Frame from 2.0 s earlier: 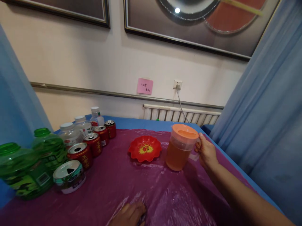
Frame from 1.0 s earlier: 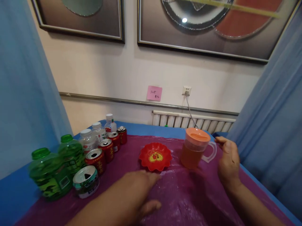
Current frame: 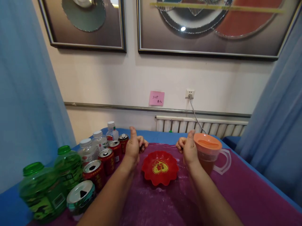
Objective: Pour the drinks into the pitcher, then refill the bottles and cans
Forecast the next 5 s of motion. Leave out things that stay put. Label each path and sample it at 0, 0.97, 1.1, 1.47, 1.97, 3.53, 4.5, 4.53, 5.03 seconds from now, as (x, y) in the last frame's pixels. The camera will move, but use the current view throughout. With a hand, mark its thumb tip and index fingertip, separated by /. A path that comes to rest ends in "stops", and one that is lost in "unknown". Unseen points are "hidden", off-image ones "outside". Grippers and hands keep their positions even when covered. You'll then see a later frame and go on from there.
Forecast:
green drink can: (82, 200) (82, 200) (82, 200) (82, 200) (82, 200) (87, 200) (153, 153) (155, 153) (159, 158)
left hand: (132, 126)/(140, 147) (140, 128)/(144, 149) (140, 128)/(145, 148) (155, 135)/(153, 147) (164, 150)/(166, 148) (96, 201)/(78, 188) (159, 159)/(150, 150) (160, 158)/(151, 148) (164, 164)/(156, 151)
right hand: (195, 131)/(183, 149) (190, 132)/(180, 151) (189, 131)/(179, 151) (182, 134)/(174, 153) (156, 187)/(154, 188) outside outside outside outside

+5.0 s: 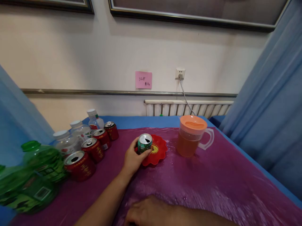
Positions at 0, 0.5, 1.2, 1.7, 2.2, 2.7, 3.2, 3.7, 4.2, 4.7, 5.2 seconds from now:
clear pitcher with orange lid: (190, 136) (190, 136) (190, 136) (190, 136) (190, 136) (190, 136) (190, 136) (196, 146) (186, 153) (185, 158) (184, 157)
green drink can: (145, 144) (146, 146) (142, 144) (144, 146) (141, 146) (146, 148) (146, 148) (151, 154) (150, 156) (150, 156) (145, 154)
red scalloped plastic dish: (155, 150) (155, 150) (154, 150) (155, 157) (155, 161) (159, 163) stops
left hand: (151, 149)/(142, 138) (151, 151)/(145, 140) (148, 149)/(140, 140) (150, 151)/(143, 141) (147, 151)/(140, 143) (151, 154)/(145, 142) (151, 155)/(146, 143) (155, 161)/(152, 149) (156, 165)/(153, 151) (156, 164)/(151, 153) (152, 160)/(146, 146)
right hand: outside (146, 220)/(145, 219) (155, 167)/(154, 164) (159, 174)/(158, 177) (161, 181)/(159, 184) (185, 160)/(190, 151) (206, 126)/(210, 138) (211, 127)/(218, 140) (193, 134)/(205, 146) (186, 139)/(199, 148) (188, 139)/(202, 150)

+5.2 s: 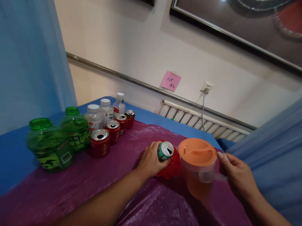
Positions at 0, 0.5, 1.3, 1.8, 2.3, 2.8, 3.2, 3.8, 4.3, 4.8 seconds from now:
green drink can: (165, 152) (164, 151) (165, 156) (166, 157) stops
left hand: (167, 159)/(164, 144) (168, 158)/(164, 145) (168, 164)/(165, 152) (168, 168)/(166, 153) (168, 168)/(167, 154) (168, 169)/(167, 154) stops
right hand: (217, 154)/(225, 169) (220, 156)/(225, 170) (214, 152)/(225, 166) (212, 152)/(220, 164) (210, 153)/(218, 164) (210, 153)/(219, 165) (209, 153)/(213, 163) (209, 155)/(216, 166) (209, 155)/(217, 167) (209, 155)/(219, 167)

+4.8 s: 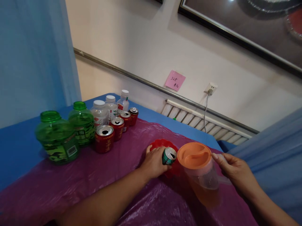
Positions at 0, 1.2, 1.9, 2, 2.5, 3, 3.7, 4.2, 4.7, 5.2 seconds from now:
right hand: (212, 155)/(221, 167) (212, 152)/(225, 168) (212, 154)/(224, 169) (212, 154)/(224, 169) (212, 153)/(228, 168) stops

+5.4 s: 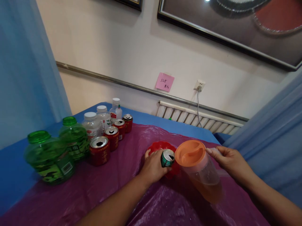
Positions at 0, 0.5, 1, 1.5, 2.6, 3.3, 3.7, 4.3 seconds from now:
right hand: (206, 149)/(222, 160) (206, 149)/(222, 161) (207, 150)/(223, 161) (207, 150)/(222, 162) (207, 151)/(221, 162) (207, 152)/(218, 163) stops

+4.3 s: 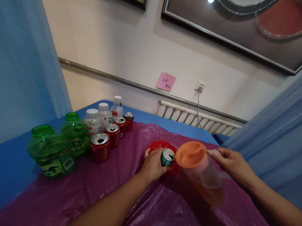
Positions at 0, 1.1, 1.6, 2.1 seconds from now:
clear pitcher with orange lid: (201, 172) (198, 166) (201, 153) (206, 153)
left hand: (170, 170)/(168, 154) (170, 169)/(169, 153) (169, 166)/(167, 150) (167, 163)/(167, 148)
right hand: (207, 151)/(216, 163) (210, 148)/(222, 161) (222, 143)/(226, 155) (232, 150)/(225, 159)

